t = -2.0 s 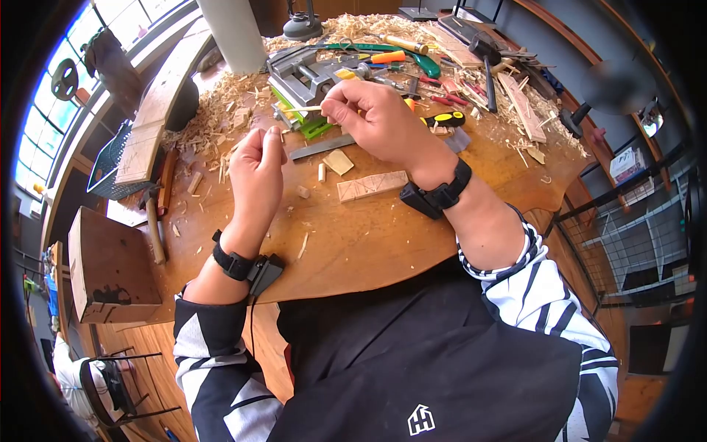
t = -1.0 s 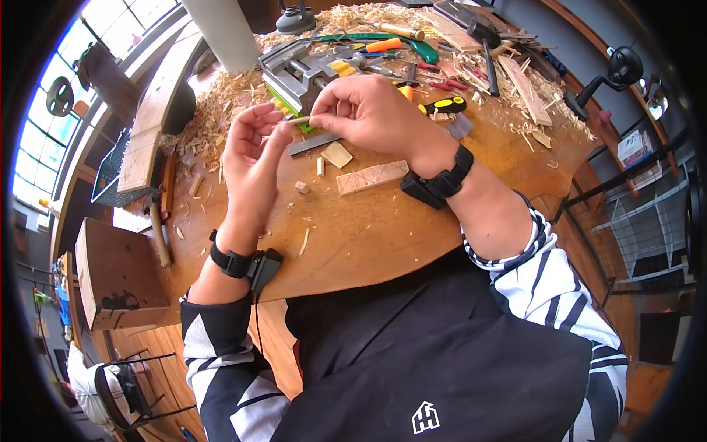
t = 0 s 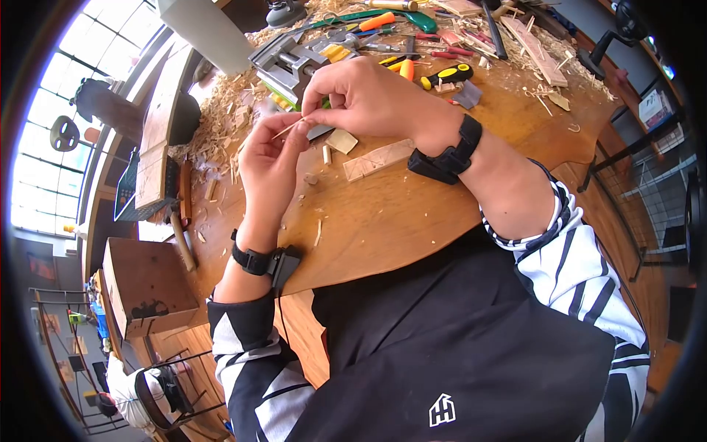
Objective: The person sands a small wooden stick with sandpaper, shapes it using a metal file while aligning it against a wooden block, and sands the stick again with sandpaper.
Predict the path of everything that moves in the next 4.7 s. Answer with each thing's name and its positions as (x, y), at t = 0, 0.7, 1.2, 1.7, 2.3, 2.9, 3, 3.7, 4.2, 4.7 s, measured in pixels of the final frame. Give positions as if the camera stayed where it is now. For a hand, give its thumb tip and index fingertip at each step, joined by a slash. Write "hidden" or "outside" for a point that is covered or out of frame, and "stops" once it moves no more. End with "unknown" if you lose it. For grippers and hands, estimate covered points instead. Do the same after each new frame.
thin wooden stick: (289, 128) (285, 112) (288, 118) (290, 121) (296, 120) (290, 121) (285, 118) (296, 118) (290, 116) (300, 123)
left hand: (305, 128)/(301, 116) (261, 120)/(266, 117) (290, 122)/(296, 118) (278, 120)/(284, 122) (273, 124)/(276, 121) (274, 122)/(278, 119) (245, 122)/(252, 118) (282, 121)/(289, 123) (262, 118)/(287, 112) (294, 122)/(298, 125)

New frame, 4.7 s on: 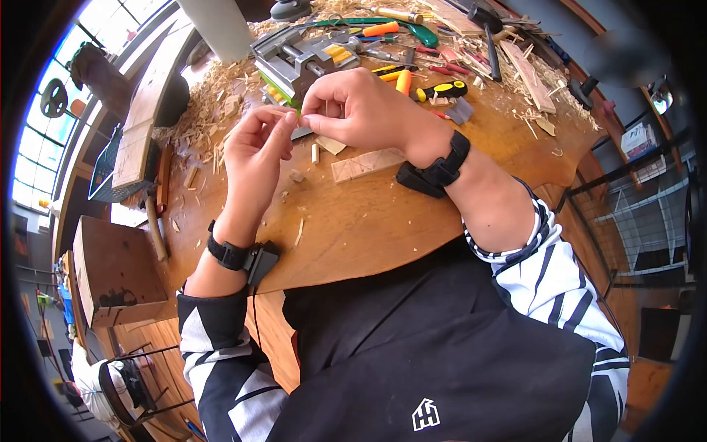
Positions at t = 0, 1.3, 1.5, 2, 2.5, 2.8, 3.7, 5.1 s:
thin wooden stick: (296, 117) (287, 107) (286, 110) (292, 112) (291, 102) (284, 116) (282, 106) (292, 111)
left hand: (291, 116)/(293, 120) (268, 107)/(274, 105) (297, 117)/(300, 117) (278, 110)/(282, 114) (273, 110)/(279, 112) (299, 117)/(300, 116) (254, 102)/(266, 105) (276, 109)/(278, 109)
right hand: (307, 123)/(309, 116) (307, 110)/(309, 109) (308, 117)/(311, 115) (310, 117)/(315, 115) (315, 101)/(324, 102) (311, 117)/(312, 115) (309, 111)/(313, 110) (314, 118)/(316, 115)

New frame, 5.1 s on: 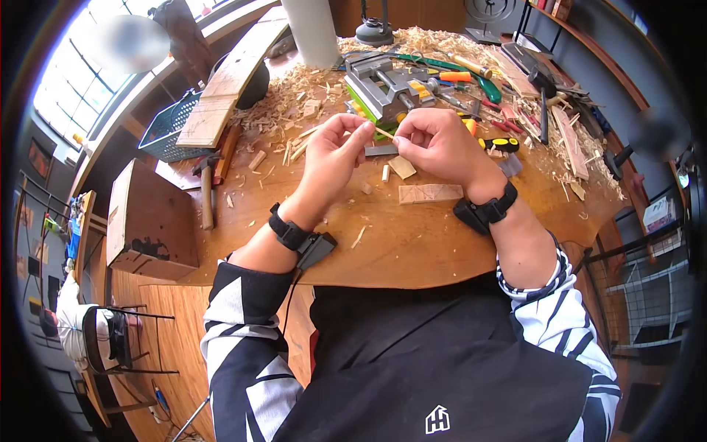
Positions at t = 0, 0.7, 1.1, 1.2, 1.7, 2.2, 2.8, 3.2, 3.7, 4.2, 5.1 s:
thin wooden stick: (383, 133) (379, 131) (380, 130) (377, 128) (386, 134) (379, 133) (381, 136) (386, 137) (365, 123) (365, 122) (378, 132)
small piece of sandpaper: (402, 167) (402, 167) (402, 167) (402, 167) (402, 167) (402, 167) (402, 167) (402, 167) (399, 168) (403, 174) (402, 138)
left hand: (370, 126)/(370, 127) (381, 133)/(379, 137) (354, 117)/(355, 121) (352, 118)/(356, 120) (377, 133)/(377, 136) (374, 133)/(375, 132) (347, 116)/(354, 122) (378, 133)/(378, 136) (355, 118)/(359, 123) (354, 116)/(358, 123) (369, 127)/(370, 133)
right hand: (401, 143)/(402, 142) (399, 142)/(399, 139) (400, 143)/(401, 141) (399, 142)/(401, 139) (399, 144)/(402, 142) (398, 144)/(401, 142) (399, 149)/(403, 147) (398, 145)/(402, 142) (403, 167)/(408, 157) (406, 168)/(408, 163) (402, 140)/(396, 134)

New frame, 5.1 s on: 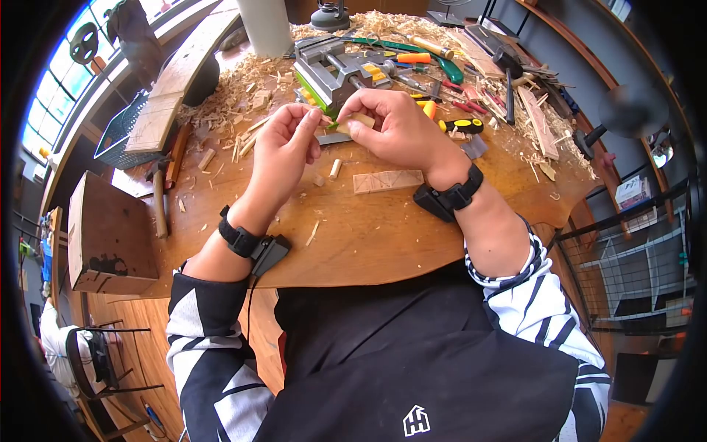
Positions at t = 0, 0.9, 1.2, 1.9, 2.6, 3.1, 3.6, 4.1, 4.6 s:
thin wooden stick: (327, 119) (324, 116) (325, 117) (326, 119) (330, 123) (333, 122) (335, 124) (332, 122) (349, 135)
small piece of sandpaper: (353, 124) (346, 129) (346, 129) (346, 126) (354, 123) (358, 123) (360, 124) (357, 148) (357, 151)
left hand: (317, 114)/(319, 120) (313, 112)/(312, 116) (313, 112)/(313, 117) (318, 117)/(316, 123) (321, 122)/(316, 131) (321, 124)/(314, 134) (323, 124)/(317, 134) (320, 118)/(321, 114) (338, 134)/(339, 136)
right hand: (353, 125)/(347, 120) (343, 126)/(343, 117) (343, 125)/(343, 118) (343, 125)/(343, 120) (346, 128)/(348, 119) (350, 128)/(349, 119) (352, 127)/(351, 120) (356, 137)/(358, 132) (428, 94)/(433, 99)

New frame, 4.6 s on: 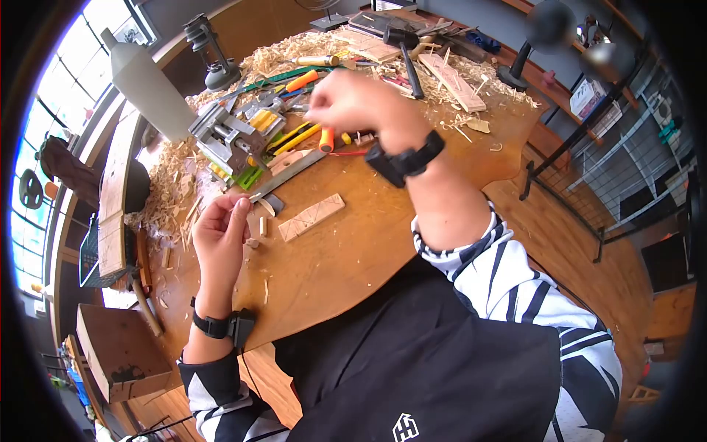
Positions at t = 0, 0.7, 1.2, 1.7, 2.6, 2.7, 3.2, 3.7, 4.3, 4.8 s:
thin wooden stick: (254, 196) (277, 222) (281, 230) stops
thin metal needle file: hidden hidden hidden hidden (407, 52) (407, 51) (409, 58) (399, 64) (314, 187) (310, 187)
left hand: (243, 200)/(247, 201) (266, 222)/(265, 224) (270, 234)/(267, 232) (269, 233)/(266, 231) (270, 233)/(265, 231) (270, 233)/(265, 231) (270, 231)/(266, 229) (268, 231)/(266, 230) (270, 232)/(268, 231) (273, 235)/(269, 235)
right hand: (311, 120)/(321, 119) (376, 66)/(384, 65) (408, 64)/(416, 68) (422, 74)/(420, 71) (406, 79)/(410, 70) (406, 76)/(412, 67) (416, 61)/(418, 68) (395, 80)/(385, 88) (332, 210)/(325, 192) (330, 202)/(323, 186)

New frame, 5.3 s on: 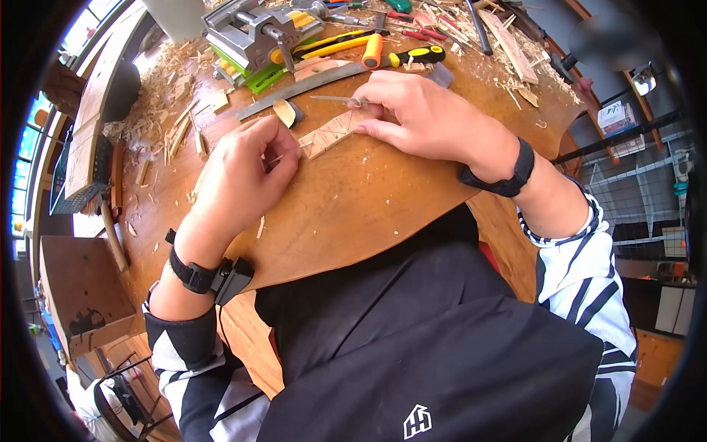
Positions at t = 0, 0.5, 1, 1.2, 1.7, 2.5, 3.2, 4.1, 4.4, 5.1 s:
thin metal needle file: (346, 99) (343, 146) (331, 154) (329, 156) (325, 155) (444, 54) hidden hidden hidden hidden
right hand: (368, 128)/(365, 107) (360, 154)/(343, 128) (351, 168)/(349, 152) (347, 175)/(351, 167) (343, 178)/(341, 162) (449, 57)/(450, 58) (461, 50)/(463, 41) (452, 46)/(447, 39) (436, 35)/(433, 28) (411, 11)/(408, 0)

